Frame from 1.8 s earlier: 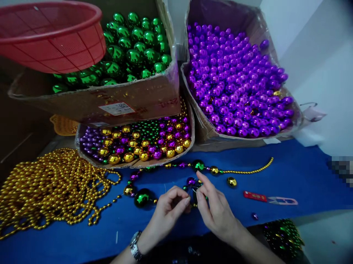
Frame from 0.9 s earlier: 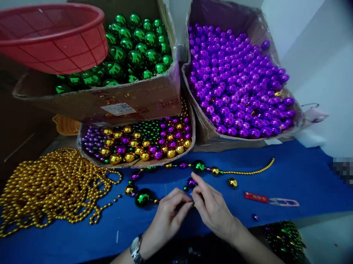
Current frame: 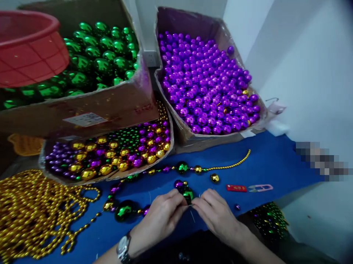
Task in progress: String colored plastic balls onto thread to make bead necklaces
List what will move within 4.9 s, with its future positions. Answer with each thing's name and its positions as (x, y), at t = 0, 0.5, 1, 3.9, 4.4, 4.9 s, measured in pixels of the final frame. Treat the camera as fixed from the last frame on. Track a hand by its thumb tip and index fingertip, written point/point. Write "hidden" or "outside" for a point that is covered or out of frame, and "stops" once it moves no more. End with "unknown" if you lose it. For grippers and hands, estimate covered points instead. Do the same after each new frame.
long beading needle: (195, 206) (191, 209) (189, 187) hidden (184, 201) (181, 203)
medium gold ball: (215, 178) (196, 176) (167, 173) (212, 199) (201, 214) (193, 210)
small purple bead: (237, 208) (237, 208) (237, 208) (203, 186) (167, 186) (169, 190)
left hand: (187, 206)/(188, 211) (219, 184)/(222, 181) (168, 174)/(169, 164) (227, 198)/(229, 191) (170, 196)/(173, 188) (175, 206)/(172, 196)
right hand: (197, 206)/(193, 206) (205, 212)/(201, 214) (209, 205)/(204, 208) (217, 204)/(211, 203) (213, 221)/(207, 221) (205, 215)/(198, 214)

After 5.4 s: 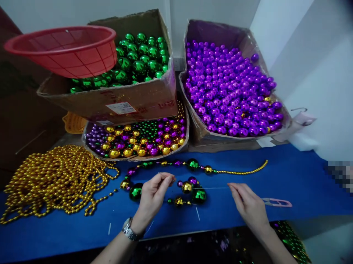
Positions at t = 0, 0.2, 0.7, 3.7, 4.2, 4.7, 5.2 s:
multicolored bead necklace: (137, 192) (138, 192) (139, 193) (95, 194) stops
long beading needle: hidden hidden hidden hidden hidden (173, 171) (171, 179)
medium gold ball: (188, 188) (194, 189) (197, 187) (189, 191) stops
small purple bead: (180, 184) (189, 185) hidden (194, 193) hidden hidden hidden
large green ball: hidden hidden hidden hidden hidden (146, 146) (153, 153)
left hand: (173, 178)/(175, 181) (181, 177)/(184, 179) (199, 175)/(202, 176) (132, 65)/(132, 61) (143, 69)/(141, 58) (140, 142)/(143, 134) (148, 146)/(153, 143)
right hand: (232, 190)/(227, 186) (227, 191)/(223, 189) (201, 182)/(195, 179) unknown

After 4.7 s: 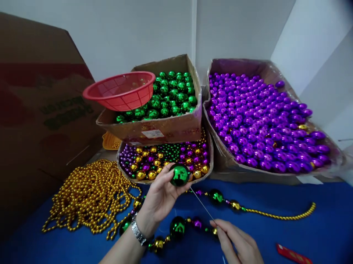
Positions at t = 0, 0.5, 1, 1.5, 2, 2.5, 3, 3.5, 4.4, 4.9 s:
long beading needle: (202, 205) (199, 214) (200, 213) (206, 215) (204, 194) (207, 193) (206, 194) (202, 195) (248, 229) (246, 218)
large green ball: (179, 175) (185, 182) (185, 183) (196, 198) (217, 210) (217, 210) (214, 209) (211, 209) (236, 227) (228, 221)
small gold bead: hidden hidden hidden hidden hidden hidden hidden (191, 178) (229, 215) hidden
left hand: (174, 172)/(176, 162) (179, 174)/(183, 171) (181, 178)/(179, 173) (196, 202)/(188, 183) (179, 165)/(182, 160) (178, 164)/(177, 161) (182, 161)/(183, 160) (190, 178)/(190, 176) (229, 211)/(230, 211) (231, 214)/(236, 213)
right hand: (219, 235)/(211, 226) (220, 242)/(211, 233) (220, 242)/(211, 233) (219, 235)/(211, 226) (226, 232)/(221, 230) (228, 231)/(223, 232) (227, 230)/(219, 228) (226, 229)/(218, 226) (249, 236)/(243, 237) (239, 227)/(229, 213)

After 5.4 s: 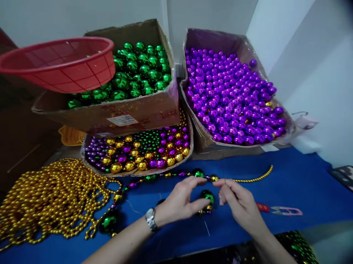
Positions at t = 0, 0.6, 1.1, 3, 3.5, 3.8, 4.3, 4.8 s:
long beading needle: (220, 180) outside (273, 155) (210, 164) (190, 168) (192, 170) (208, 172) (214, 168)
large green ball: (206, 199) (199, 208) stops
left hand: (210, 204)/(209, 182) (193, 206)/(203, 198) (211, 197)/(216, 190) (165, 153)/(168, 156) (154, 148)/(158, 152) (158, 149)/(159, 153) (177, 152)/(178, 150) (177, 154)/(179, 149)
right hand: (223, 188)/(214, 186) (320, 162)/(306, 158) (262, 174)/(250, 170) (207, 187)/(204, 181) (188, 186)/(187, 183) (193, 187)/(190, 184) (212, 192)/(206, 185) (220, 190)/(213, 184)

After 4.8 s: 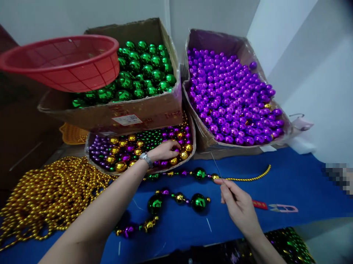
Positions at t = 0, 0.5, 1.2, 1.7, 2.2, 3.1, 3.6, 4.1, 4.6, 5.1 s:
long beading needle: (217, 166) (195, 174) (185, 179) (194, 179) (195, 181) (195, 187) (192, 172) (202, 164) (206, 162) (199, 169)
medium purple ball: hidden (164, 150) (161, 164) (169, 170) (167, 170) (171, 175) (200, 177) (214, 170) (221, 170) (213, 177)
left hand: (179, 153)/(181, 149) (165, 148)/(169, 143) (167, 163)/(169, 155) (182, 171)/(181, 159) (183, 174)/(179, 163) (190, 190)/(188, 173) (155, 149)/(156, 148) (154, 149)/(158, 146) (163, 143)/(163, 140) (175, 156)/(178, 152)
right hand: (222, 187)/(215, 181) (206, 193)/(199, 188) (201, 197)/(193, 191) (209, 193)/(200, 186) (209, 197)/(202, 190) (205, 197)/(197, 191) (212, 193)/(205, 188) (220, 186)/(213, 182) (226, 186)/(219, 184) (221, 193)/(212, 189)

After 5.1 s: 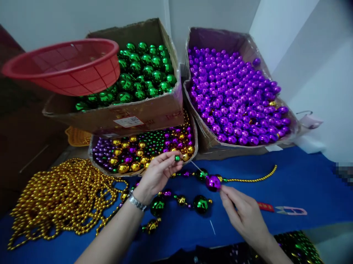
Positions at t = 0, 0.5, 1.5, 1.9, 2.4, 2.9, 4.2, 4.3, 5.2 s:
multicolored bead necklace: (131, 216) (131, 216) (123, 218) (125, 216) (141, 200) (155, 192) (172, 178) (173, 178) (154, 196)
long beading needle: (201, 170) (193, 179) (233, 186) (270, 177) (317, 169) (306, 182) (332, 185) stops
medium purple ball: (213, 183) (204, 187) (215, 196) (215, 193) (214, 189) stops
small green bead: (177, 158) (178, 166) hidden hidden hidden hidden (209, 180) stops
left hand: (176, 157)/(178, 153) (177, 164)/(179, 161) (225, 185)/(227, 190) (234, 189)/(233, 195) (230, 188)/(228, 195) (240, 175)/(238, 180) (229, 158)/(227, 162) (231, 160)/(228, 163) (241, 174)/(239, 181)
right hand: (223, 195)/(215, 190) (216, 199)/(209, 194) (230, 194)/(225, 189) (263, 174)/(258, 174) (337, 170)/(326, 172) (316, 174)/(316, 174) (280, 156)/(276, 153) (281, 158)/(274, 153) (235, 167)/(224, 159)

